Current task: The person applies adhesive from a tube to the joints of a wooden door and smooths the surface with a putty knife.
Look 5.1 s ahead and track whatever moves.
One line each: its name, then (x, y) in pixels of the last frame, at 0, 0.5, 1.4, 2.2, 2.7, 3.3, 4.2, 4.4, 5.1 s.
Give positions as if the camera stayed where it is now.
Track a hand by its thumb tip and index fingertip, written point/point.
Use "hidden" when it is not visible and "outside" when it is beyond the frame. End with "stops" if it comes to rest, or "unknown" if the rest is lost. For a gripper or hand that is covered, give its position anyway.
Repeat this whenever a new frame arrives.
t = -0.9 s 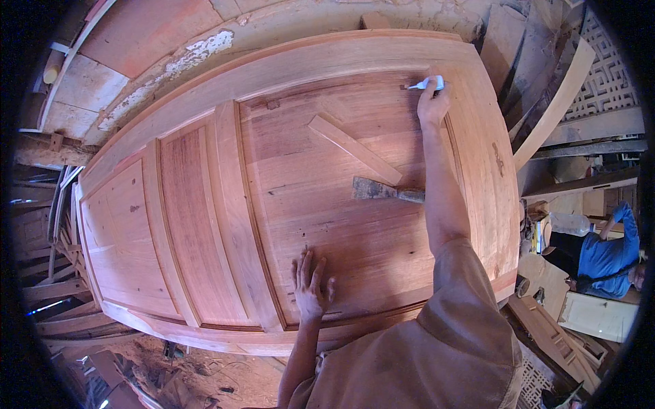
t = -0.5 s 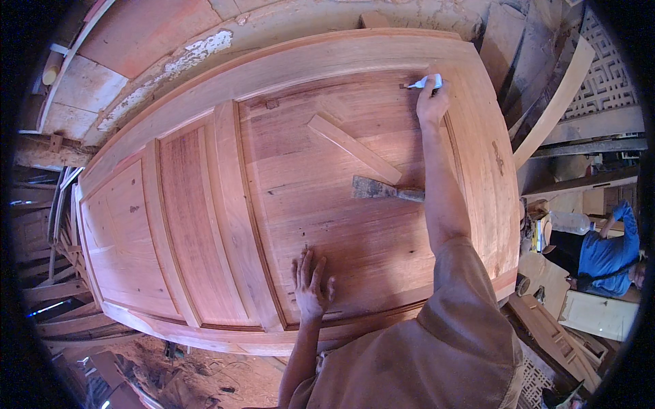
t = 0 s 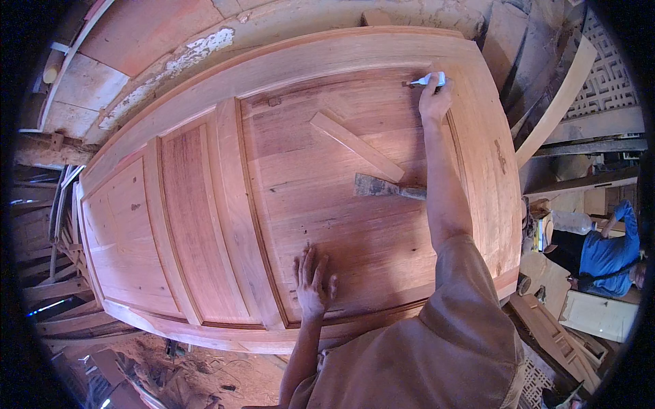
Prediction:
small white glue tube: (432, 80) (433, 80) (429, 78) (435, 82) (440, 95) (309, 277) (235, 355) (206, 353) (204, 344)
metal putty knife: (389, 188) (389, 188) (389, 188) (389, 188) (389, 188) (389, 188) (364, 245) (363, 252) (243, 297)
left hand: (333, 274)/(325, 256) (334, 274)/(325, 256) (333, 273)/(326, 256) (335, 274)/(326, 256) (336, 272)/(325, 256) (315, 274)/(316, 259) (230, 350)/(237, 338) (202, 350)/(209, 337) (206, 344)/(208, 336)
right hand: (435, 73)/(438, 80) (435, 72)/(438, 79) (432, 72)/(434, 77) (438, 75)/(441, 83) (446, 94)/(438, 91) (326, 285)/(318, 282) (378, 261)/(386, 246) (381, 265)/(382, 257) (264, 304)/(266, 302)

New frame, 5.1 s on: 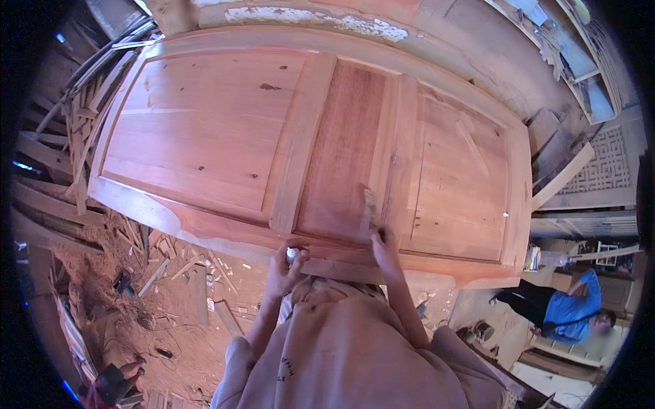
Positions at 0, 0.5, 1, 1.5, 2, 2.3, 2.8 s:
small white glue tube: (293, 254) (224, 246) (235, 255) (253, 281) (260, 280) (258, 267) (211, 231)
metal putty knife: (369, 213) (338, 193) (332, 194) stops
flat wooden strip: (472, 146) (472, 146) (472, 146) (471, 138) (438, 159) (358, 169) (339, 125)
left hand: (303, 251)/(303, 244) (235, 242)/(239, 235) (240, 247)/(247, 241) (258, 273)/(260, 265) (265, 268)/(267, 260) (264, 260)/(268, 251) (220, 226)/(222, 216)
right hand: (376, 230)/(376, 229) (338, 208)/(347, 206) (423, 179)/(426, 177) (472, 152)/(476, 144) (446, 165)/(441, 162) (371, 186)/(366, 177) (352, 170)/(345, 176)

